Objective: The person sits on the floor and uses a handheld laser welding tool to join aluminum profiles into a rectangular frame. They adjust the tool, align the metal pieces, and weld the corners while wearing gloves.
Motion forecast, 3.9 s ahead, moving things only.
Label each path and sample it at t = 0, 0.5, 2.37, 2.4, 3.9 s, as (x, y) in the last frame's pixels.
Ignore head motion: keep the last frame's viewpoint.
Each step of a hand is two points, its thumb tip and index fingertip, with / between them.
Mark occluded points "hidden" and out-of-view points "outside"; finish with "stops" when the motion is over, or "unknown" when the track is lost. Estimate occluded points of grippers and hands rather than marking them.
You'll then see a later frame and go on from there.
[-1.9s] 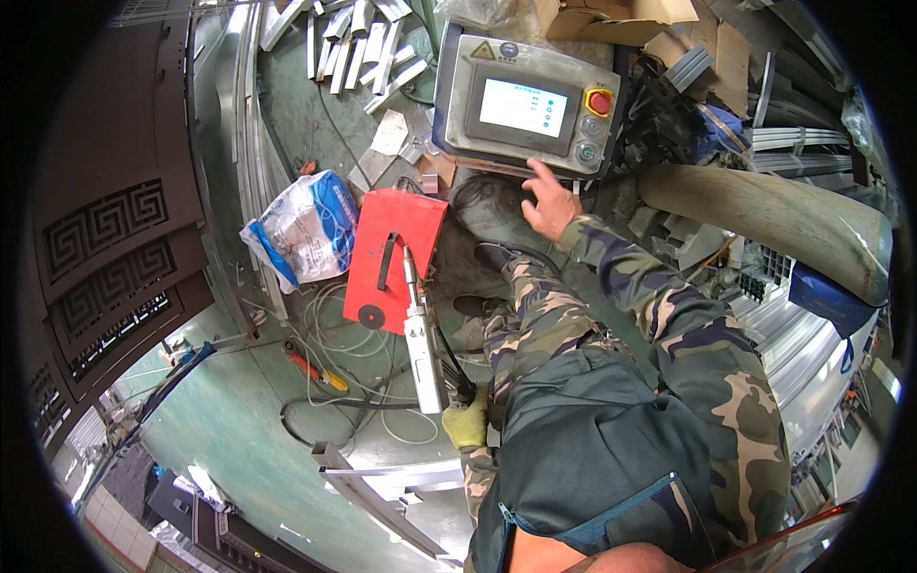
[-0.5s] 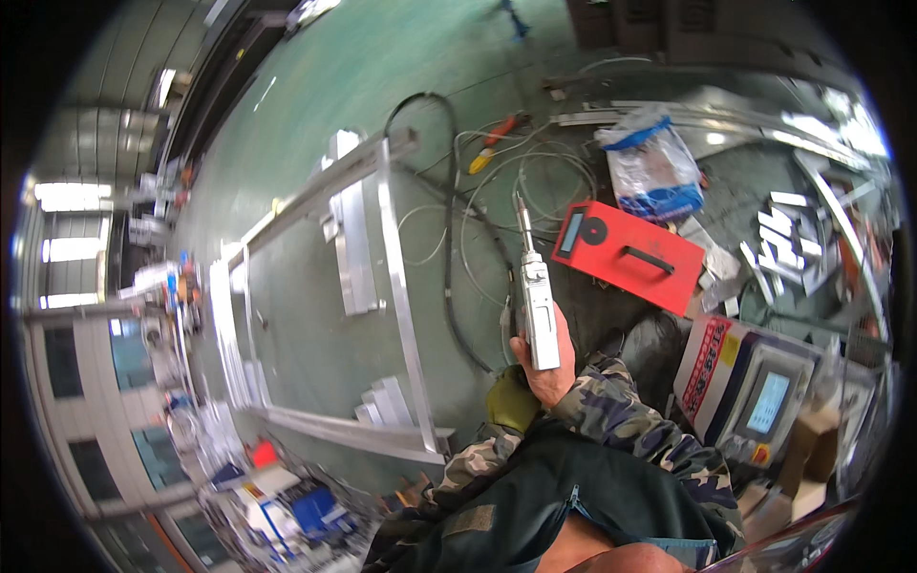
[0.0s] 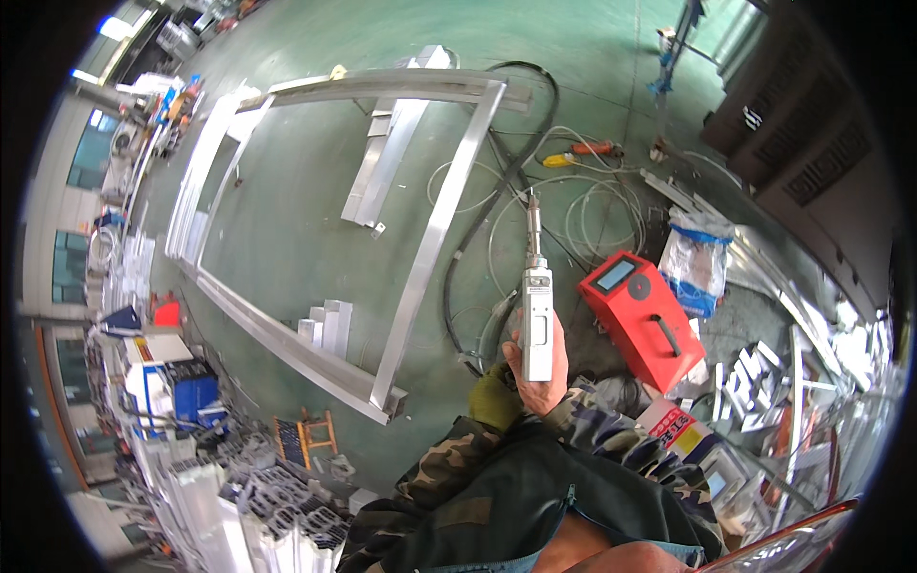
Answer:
handheld laser welding gun: (537, 318) (490, 285) (562, 175) (563, 176) (523, 226)
left hand: (531, 381)/(521, 363) (488, 347)/(470, 336) (461, 296)/(443, 292) (458, 303)/(442, 300) (353, 434)/(358, 437)
right hand: (508, 345)/(539, 304) (447, 328)/(456, 283) (511, 251)/(500, 256) (514, 245)/(503, 253) (507, 301)/(511, 309)

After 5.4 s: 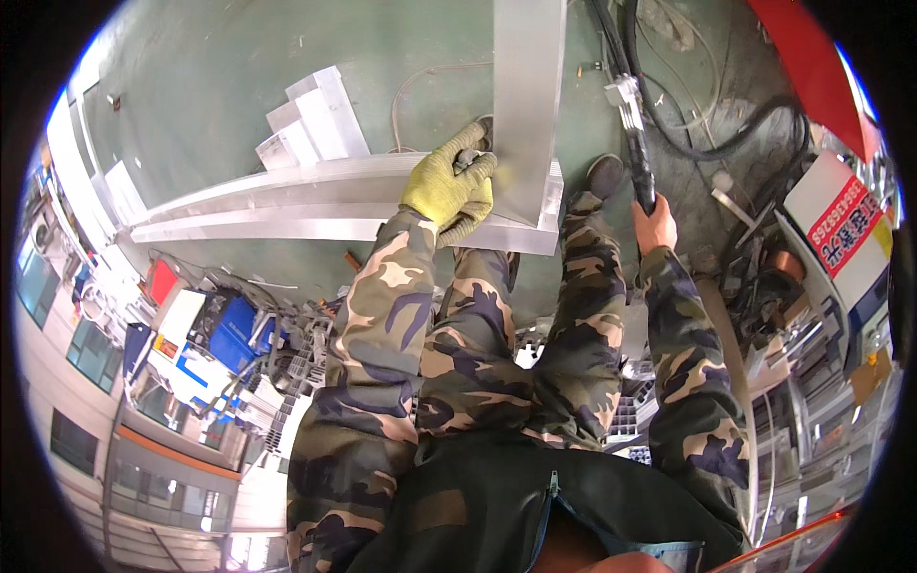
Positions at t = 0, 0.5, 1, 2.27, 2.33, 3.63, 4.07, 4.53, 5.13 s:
handheld laser welding gun: (628, 103) (593, 117) (593, 126) stops
short aluminum frame profile: (527, 79) (522, 94) (522, 102) (521, 97) (518, 97) (528, 111) stops
left hand: (490, 161)/(479, 133) (500, 171)/(490, 156) (498, 177)/(495, 167) (495, 178)/(496, 169) (495, 178)/(495, 171) (493, 184)/(499, 170) (489, 186)/(498, 166) (491, 184)/(495, 163) (497, 186)/(502, 167)
right hand: (633, 203)/(653, 194) (596, 211)/(618, 195) (580, 183)/(581, 162) (574, 177)/(561, 161) (574, 178)/(560, 164) (566, 175)/(545, 187) stops

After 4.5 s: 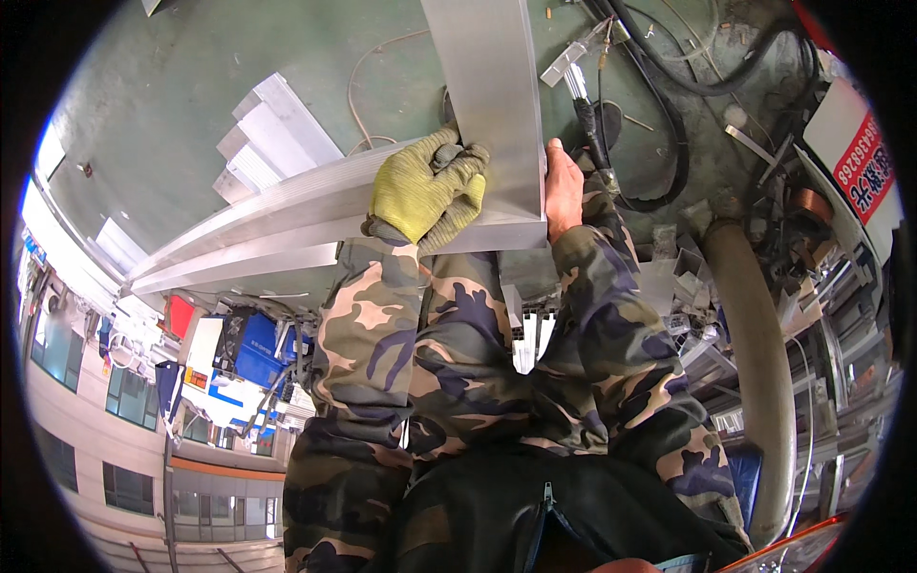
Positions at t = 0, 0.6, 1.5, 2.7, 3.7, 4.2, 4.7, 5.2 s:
loose yellow work glove: (458, 216) (457, 218) (455, 216) (455, 218) (447, 214) (444, 202) (446, 210) (445, 227)
short aluminum frame profile: (487, 79) (482, 76) (479, 73) (474, 76) (478, 75) (477, 77) (454, 40) (414, 45)
left hand: (461, 167)/(463, 141) (467, 170)/(471, 145) (466, 167)/(467, 155) (467, 169)/(467, 154) (472, 148)/(472, 132) (461, 138)/(457, 128) (459, 156)/(452, 147) (451, 179)/(446, 176)
right hand: (554, 140)/(529, 155) (557, 141)/(532, 160) (558, 199)/(551, 187) (529, 233)/(537, 206) (528, 237)/(539, 207) (529, 239)/(538, 210) (604, 141)/(610, 128) (569, 108)/(591, 83)

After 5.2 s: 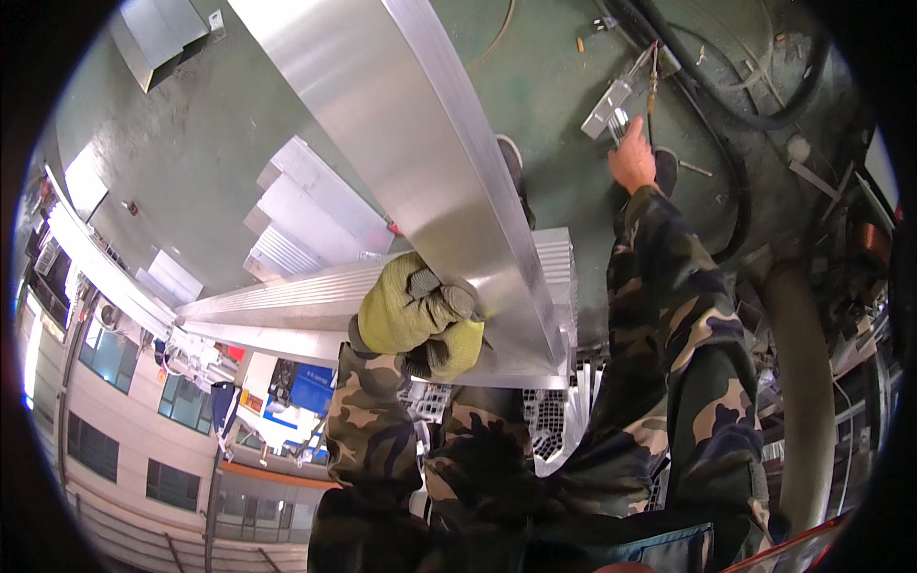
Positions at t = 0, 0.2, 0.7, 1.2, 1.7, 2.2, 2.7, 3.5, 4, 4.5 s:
handheld laser welding gun: (612, 113) (611, 122) (733, 221) hidden outside (538, 561) (531, 554) (515, 555) (522, 553) (530, 556)
loose yellow work glove: (451, 350) (452, 348) (456, 329) (471, 306) (496, 293) (510, 286) (507, 291) (526, 272) (516, 284) (510, 287)
short aluminum frame profile: (398, 129) (414, 145) (449, 143) (499, 142) (541, 145) (563, 122) (558, 129) (584, 118) (574, 130) (569, 142)
left hand: (456, 297)/(454, 286) (455, 293)/(455, 281) (458, 277)/(461, 263) (485, 249)/(490, 233) (511, 239)/(520, 219) (524, 244)/(541, 220) (532, 256)/(529, 233) (533, 236)/(556, 218) (526, 248)/(551, 224) (527, 244)/(549, 221)
right hand: (611, 151)/(633, 119) (611, 154)/(631, 123) (708, 251)/(757, 205) unknown

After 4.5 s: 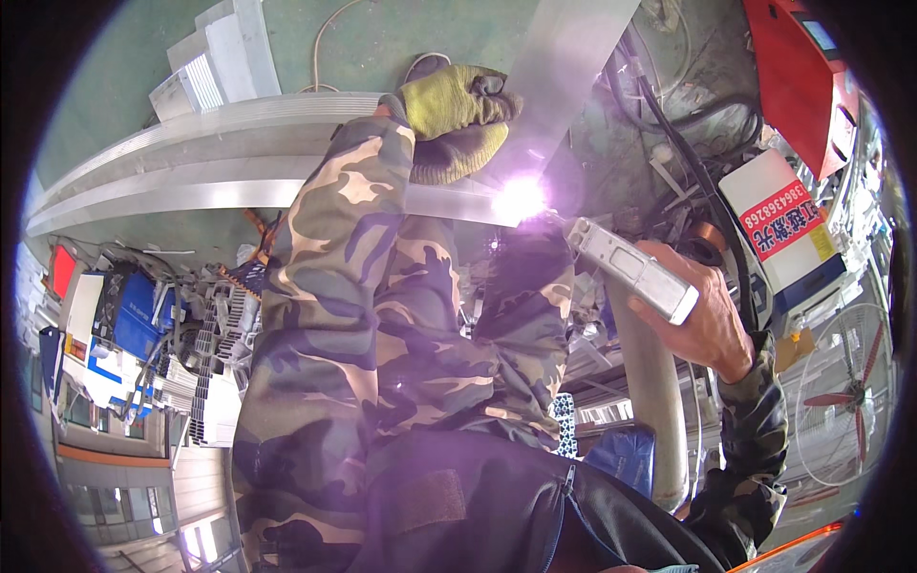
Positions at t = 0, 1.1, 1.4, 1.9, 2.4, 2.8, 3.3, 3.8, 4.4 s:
handheld laser welding gun: (629, 268) (634, 265) (631, 262) (633, 257) (636, 259) (643, 275) (648, 270) (635, 276) (630, 278)
left hand: (497, 120)/(514, 113) (491, 121)/(504, 117) (486, 123)/(501, 113) (500, 118)/(504, 109) (501, 118)/(499, 111) (501, 114)/(496, 108) (492, 125)/(501, 101) (504, 117)/(495, 109) (495, 117)/(503, 107)

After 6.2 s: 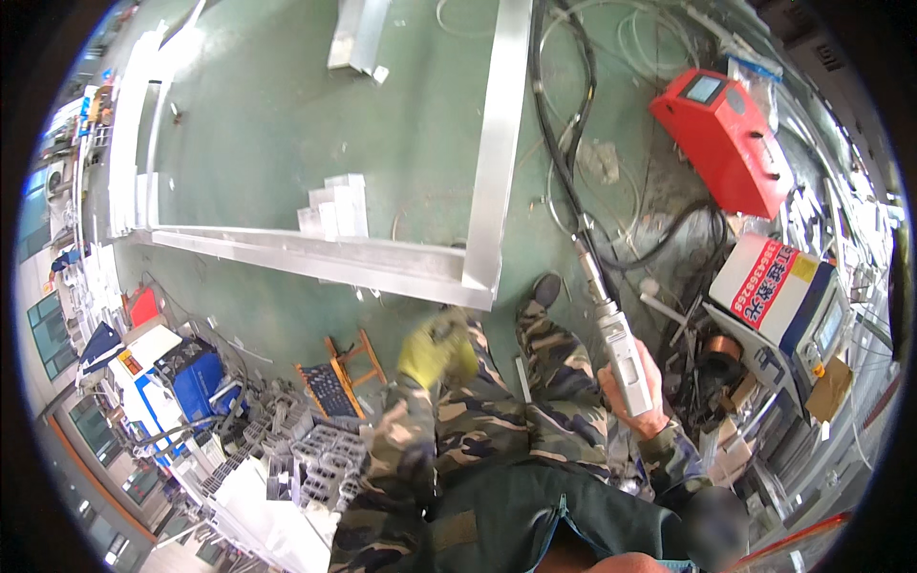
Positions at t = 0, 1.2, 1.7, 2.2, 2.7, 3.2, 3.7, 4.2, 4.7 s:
handheld laser welding gun: (620, 354) (454, 469) (313, 531) (304, 550) (274, 493) (259, 458) (371, 282) (578, 189) (590, 176)
loose yellow work glove: (460, 358) hidden (476, 541) (468, 546) (428, 536) (385, 520) (452, 441) (512, 338) (440, 262)
left hand: (470, 328)/(464, 314) (564, 400)/(574, 378) (461, 535)/(464, 511) (431, 542)/(439, 509) (400, 527)/(417, 497) (358, 502)/(379, 484) (448, 412)/(475, 394) (515, 321)/(521, 316) (446, 217)/(441, 240)
right hand: (603, 372)/(617, 338) (460, 503)/(443, 444) (525, 358)/(526, 330) (533, 364)/(542, 359) (544, 394)/(561, 385) (529, 401)/(543, 391) (489, 439)/(481, 396) (553, 345)/(557, 347) (585, 269)/(593, 274)

